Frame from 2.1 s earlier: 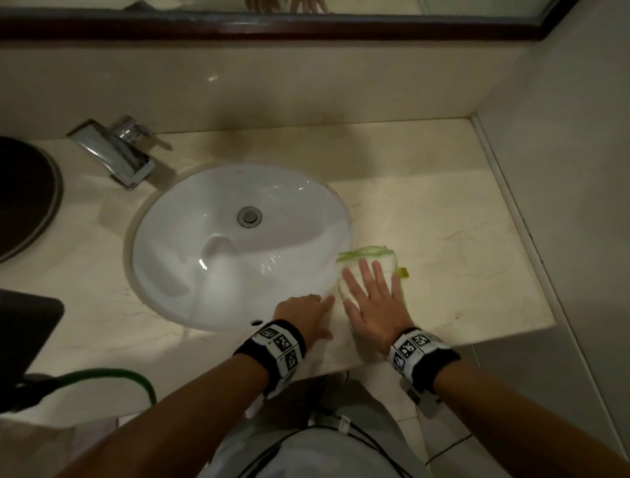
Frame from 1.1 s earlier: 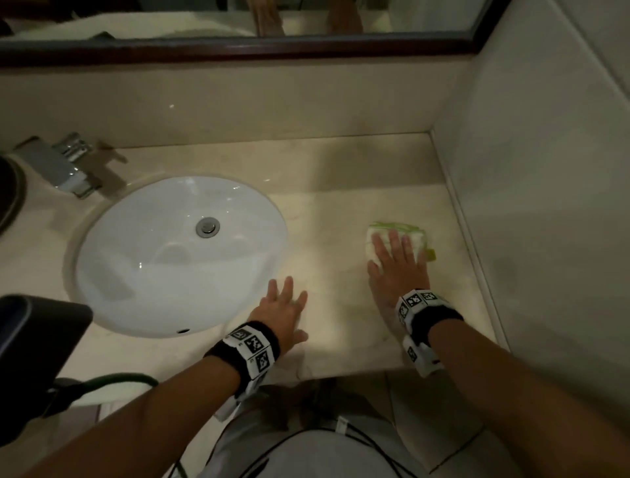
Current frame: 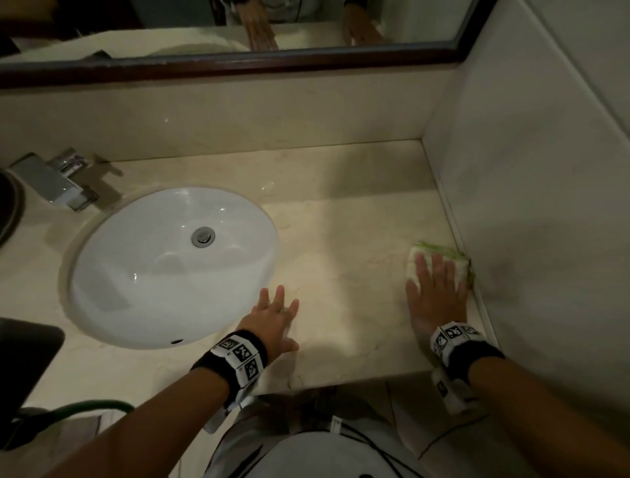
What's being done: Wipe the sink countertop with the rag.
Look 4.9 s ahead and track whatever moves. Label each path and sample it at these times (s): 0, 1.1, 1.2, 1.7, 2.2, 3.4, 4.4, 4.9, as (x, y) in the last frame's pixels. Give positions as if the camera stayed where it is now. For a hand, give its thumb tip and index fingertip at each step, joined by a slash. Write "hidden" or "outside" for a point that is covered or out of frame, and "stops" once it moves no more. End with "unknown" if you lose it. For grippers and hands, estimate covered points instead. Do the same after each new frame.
white rag with green trim: (438, 268) (358, 250) (365, 246) (424, 227) (353, 225) (336, 220) (306, 239) (292, 261)
left hand: (298, 345)/(296, 297) (298, 339)/(295, 297) (299, 325)/(297, 300) (314, 320)/(307, 269) (313, 321)/(306, 269) (312, 321)/(305, 269) (274, 311)/(267, 290) (270, 304)/(270, 286)
right hand: (412, 283)/(420, 258) (337, 272)/(337, 245) (348, 268)/(346, 241) (397, 241)/(405, 217) (331, 246)/(332, 219) (316, 243)/(315, 217) (288, 266)/(282, 242) (278, 287)/(274, 267)

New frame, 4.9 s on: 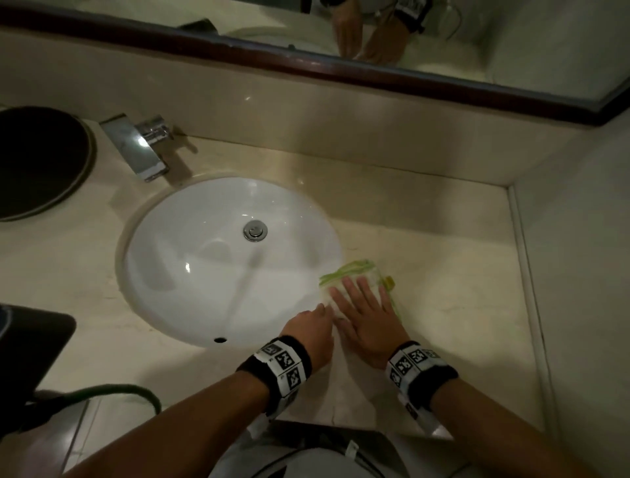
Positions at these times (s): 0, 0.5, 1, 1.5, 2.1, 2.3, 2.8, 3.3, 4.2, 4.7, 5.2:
white rag with green trim: (357, 289) (358, 225) (447, 232) (422, 228) (479, 241) (498, 249) (464, 217) (419, 212) (433, 196) (449, 191) (493, 204)
left hand: (329, 329)/(328, 308) (341, 322)/(342, 292) (394, 316)/(388, 282) (393, 326)/(388, 284) (393, 325)/(387, 283) (393, 326)/(387, 284) (393, 325)/(387, 282) (395, 298)/(385, 282) (399, 307)/(391, 250) stops
right hand: (340, 314)/(335, 289) (348, 242)/(353, 217) (424, 245)/(427, 220) (395, 241)/(399, 216) (454, 252)/(461, 228) (470, 257)/(479, 235) (436, 227)/(444, 205) (401, 228)/(401, 205) (406, 210)/(411, 186) (427, 203)/(430, 181) (470, 210)/(479, 194)

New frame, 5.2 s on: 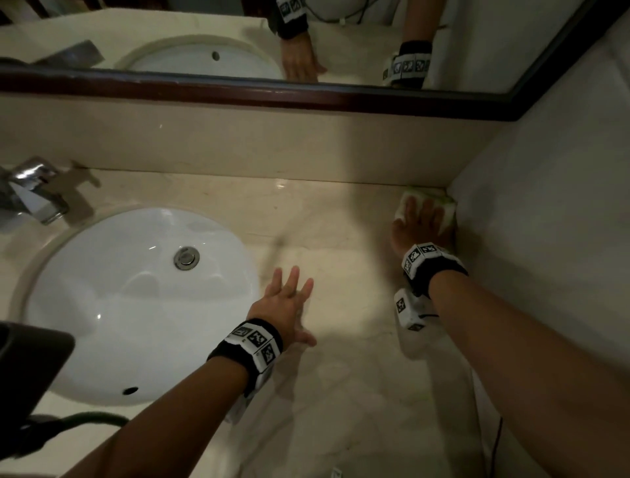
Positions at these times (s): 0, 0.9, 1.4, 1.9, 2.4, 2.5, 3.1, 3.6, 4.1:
white rag with green trim: (425, 212) (297, 247) (297, 203) (289, 268) (282, 254) (275, 239) (247, 205) (197, 194) (104, 191)
left hand: (317, 341)/(312, 275) (261, 344)/(256, 307) (262, 345)/(258, 307) (256, 348)/(256, 308) (191, 317)/(200, 298) (175, 309)/(183, 292) (93, 280)/(102, 261) (8, 257)/(16, 229) (14, 260)/(20, 234)
right hand: (400, 220)/(411, 200) (285, 276)/(280, 249) (276, 224)/(275, 198) (269, 293)/(270, 263) (258, 274)/(264, 243) (251, 257)/(258, 228) (220, 220)/(232, 194) (166, 199)/(188, 179) (75, 229)/(77, 188)

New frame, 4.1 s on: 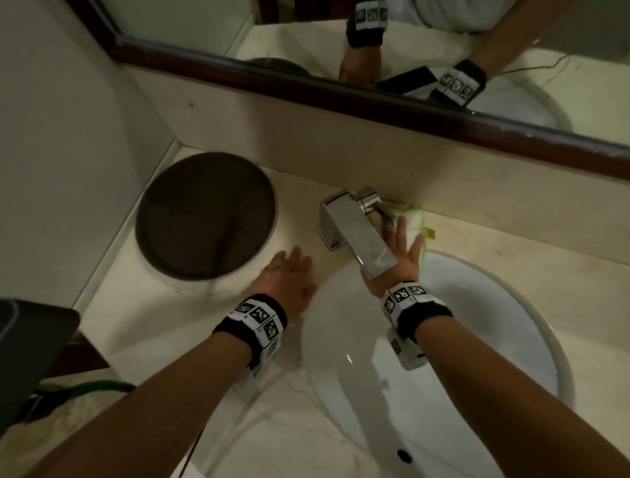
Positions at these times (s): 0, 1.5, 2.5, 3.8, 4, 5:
white rag with green trim: (403, 229) (459, 239) (438, 235) (269, 331) (267, 317) (263, 318)
left hand: (313, 283)/(308, 253) (312, 284)/(309, 253) (312, 285)/(307, 254) (211, 341)/(215, 320) (209, 337)/(209, 305) (194, 346)/(205, 305)
right hand: (358, 260)/(370, 218) (432, 248)/(439, 225) (404, 242)/(414, 215) (249, 392)/(236, 362) (257, 368)/(244, 337) (251, 346)/(237, 316)

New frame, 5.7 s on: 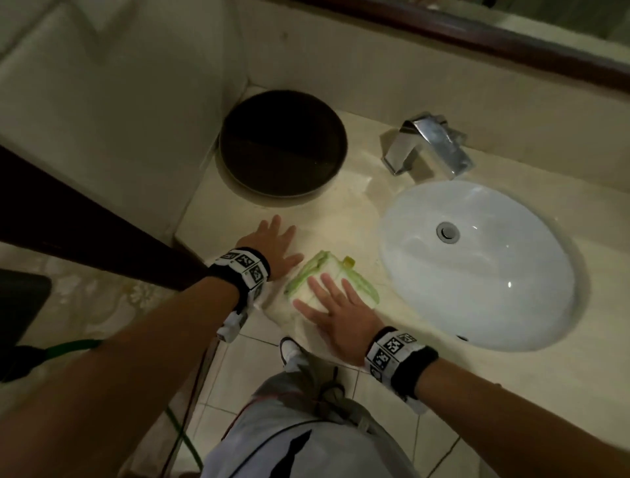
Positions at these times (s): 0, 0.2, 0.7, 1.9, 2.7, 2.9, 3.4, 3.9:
white rag with green trim: (330, 283) (356, 308) (369, 249) (345, 229) (359, 228) (356, 211) (349, 160) (342, 209)
round dark tray: (283, 144) (283, 144) (283, 144) (279, 151) (254, 224) (255, 221) (254, 249) (254, 249)
left hand: (302, 254)/(293, 223) (302, 263)/(293, 224) (302, 268)/(294, 224) (263, 216)/(269, 201) (269, 268)/(256, 273) (280, 238)/(266, 213) (286, 257)/(258, 213) (281, 274)/(255, 228)
right hand: (317, 326)/(297, 298) (348, 349)/(322, 324) (359, 274)/(350, 243) (331, 254)/(318, 225) (346, 252)/(334, 225) (346, 234)/(334, 207) (336, 182)/(324, 157) (331, 234)/(312, 215)

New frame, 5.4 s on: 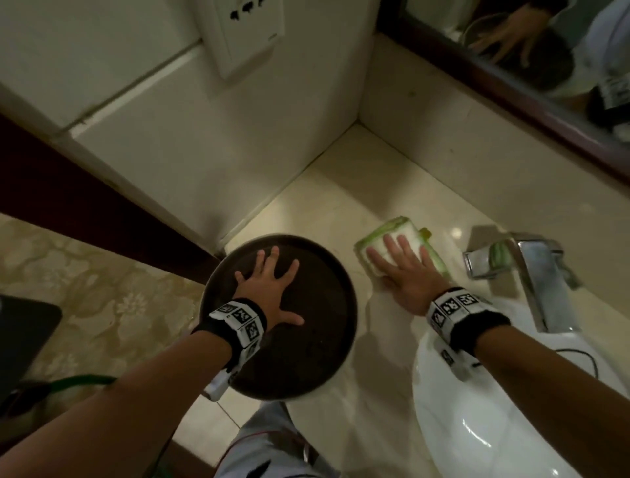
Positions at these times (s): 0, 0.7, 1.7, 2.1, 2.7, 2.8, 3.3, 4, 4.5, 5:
white rag with green trim: (398, 250) (325, 186) (427, 241) (442, 207) (389, 225) (404, 220) (391, 201) (405, 180) (358, 213) (370, 166)
left hand: (301, 322)/(297, 260) (301, 321)/(296, 260) (326, 260)/(318, 225) (323, 224)/(309, 203) (323, 235)/(309, 205) (323, 235)/(310, 205) (324, 244)/(310, 205) stops
right hand: (381, 274)/(369, 247) (312, 208)/(301, 185) (406, 259)/(404, 228) (416, 220)/(422, 192) (369, 241)/(363, 215) (383, 235)/(379, 208) (368, 220)/(362, 192) (387, 197)/(380, 171) (345, 237)/(330, 217) (354, 187)/(344, 164)

